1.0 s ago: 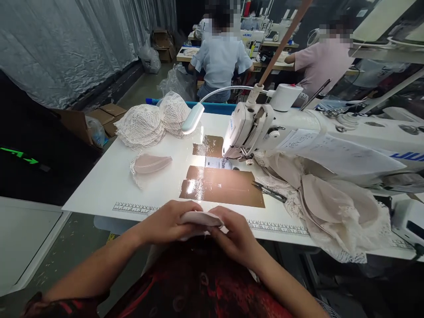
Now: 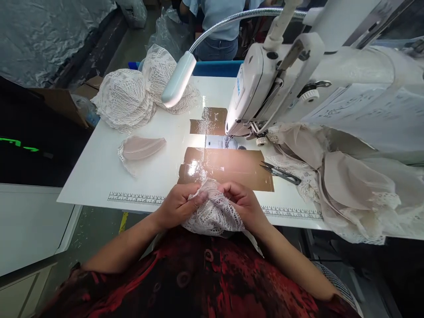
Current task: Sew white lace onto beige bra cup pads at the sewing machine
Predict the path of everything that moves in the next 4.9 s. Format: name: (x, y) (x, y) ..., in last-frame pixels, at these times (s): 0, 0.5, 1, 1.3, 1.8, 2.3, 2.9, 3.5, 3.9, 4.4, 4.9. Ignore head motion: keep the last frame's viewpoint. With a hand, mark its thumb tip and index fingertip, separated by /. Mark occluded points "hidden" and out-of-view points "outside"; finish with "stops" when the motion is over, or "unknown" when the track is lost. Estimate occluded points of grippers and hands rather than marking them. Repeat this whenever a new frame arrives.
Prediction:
beige bra cup with white lace: (212, 210) (219, 187) (217, 181) (199, 205) (198, 210) (199, 208) (204, 199) (204, 151) (207, 158) (208, 147) (208, 145)
left hand: (204, 192)/(195, 206) (172, 166)/(208, 174) (189, 210)/(182, 217) (195, 210)/(202, 183) (197, 204)/(202, 193) (204, 195)/(200, 197) (208, 180)/(201, 185) (222, 157)/(219, 162) (224, 159)/(228, 160) (225, 150)/(229, 150) (223, 147)/(228, 145)
right hand: (220, 197)/(218, 199) (233, 180)/(232, 190) (233, 173)/(234, 176) (206, 197)/(207, 200) (204, 196)/(209, 202) (206, 196)/(206, 191) (213, 180)/(215, 185) (236, 154)/(226, 154) (233, 162)/(226, 162) (237, 157)/(226, 152) (238, 158)/(226, 154)

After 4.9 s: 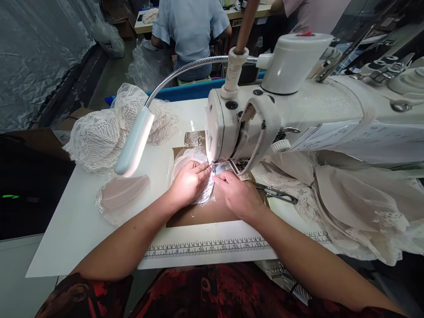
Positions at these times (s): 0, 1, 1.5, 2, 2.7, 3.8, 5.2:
beige bra cup with white lace: (193, 177) (164, 195) (167, 200) (122, 198) stops
beige bra cup with white lace: (123, 193) (93, 215) (216, 260) (212, 261) (205, 263) (200, 246) (197, 262)
left hand: (210, 176)/(215, 171) (103, 219)/(108, 206) (171, 217)/(179, 199) (157, 236)/(154, 204) (186, 292)/(188, 219) unknown
right hand: (227, 186)/(215, 181) (208, 204)/(201, 192) (214, 237)/(206, 221) unknown

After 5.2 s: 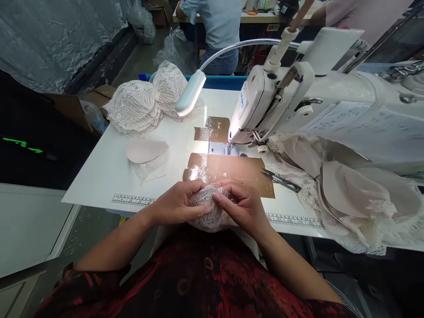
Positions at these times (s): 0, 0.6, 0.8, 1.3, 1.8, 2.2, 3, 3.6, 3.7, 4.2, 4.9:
beige bra cup with white lace: (211, 208) (209, 207) (211, 206) (206, 184) (211, 156) (213, 166) (211, 152) (209, 149) (212, 161) (219, 180) (213, 174)
left hand: (210, 208)/(209, 202) (212, 189)/(210, 194) (213, 189)/(213, 193) (194, 158)/(190, 164) (224, 164)/(223, 171) (231, 165)/(230, 166) (227, 156)/(231, 153) (211, 159)/(222, 158) (210, 171)/(222, 175) (227, 171)/(232, 164) (217, 165)/(229, 154)
right hand: (215, 195)/(217, 203) (214, 190)/(217, 190) (216, 188)/(217, 189) (240, 174)/(237, 175) (243, 164)/(233, 164) (238, 169)/(229, 166) (240, 166)/(228, 161) (241, 166)/(229, 158) (241, 166)/(230, 159) (240, 167)/(231, 164) (239, 166)/(232, 165)

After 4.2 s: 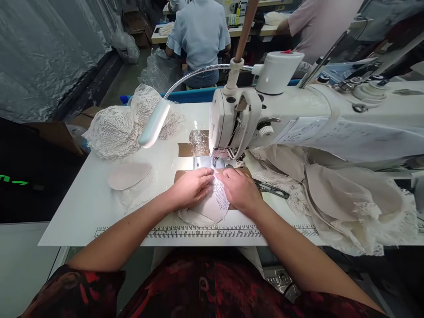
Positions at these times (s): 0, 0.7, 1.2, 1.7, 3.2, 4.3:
beige bra cup with white lace: (205, 198) (199, 191) (197, 186) (195, 186) (192, 185) (193, 183)
left hand: (212, 188)/(216, 179) (202, 182)/(213, 168) (209, 186)/(209, 186) (203, 182)/(203, 187) (209, 193)/(218, 184) (202, 187)/(213, 176)
right hand: (225, 181)/(216, 178) (225, 180)/(218, 179) (230, 182)/(220, 179) (231, 195)/(218, 193) (231, 195)/(219, 193) (228, 191)/(219, 192)

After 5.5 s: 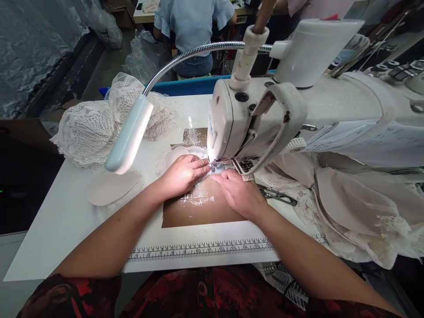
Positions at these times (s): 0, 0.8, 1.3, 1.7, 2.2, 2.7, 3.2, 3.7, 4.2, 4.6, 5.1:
beige bra cup with white lace: (184, 168) (194, 196) (193, 198) (191, 192) (191, 185) (191, 182) (191, 176) (189, 172) stops
left hand: (199, 175)/(212, 168) (208, 192)/(207, 188) (208, 192)/(213, 186) (206, 188)/(212, 178) (206, 185)/(210, 176) (208, 188)/(213, 177) (206, 184)/(213, 176) (202, 181)/(209, 171) (205, 193)/(214, 184) (207, 189)/(214, 179) (206, 188)/(208, 182)
right hand: (225, 185)/(211, 177) (227, 186)/(214, 182) (227, 186)/(214, 182) (227, 185)/(215, 180) (221, 193)/(213, 189) (223, 186)/(214, 180) (223, 185)/(213, 178) (221, 183)/(212, 174) (223, 185)/(212, 178) stops

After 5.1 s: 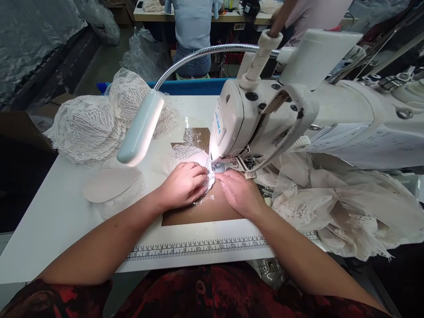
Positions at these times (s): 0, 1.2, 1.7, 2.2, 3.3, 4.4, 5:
beige bra cup with white lace: (113, 189) (113, 189) (113, 189) (113, 189) (113, 189) (113, 189) (170, 256)
beige bra cup with white lace: (189, 170) (188, 172) (188, 170) (193, 164) (188, 167) (171, 161) (170, 164)

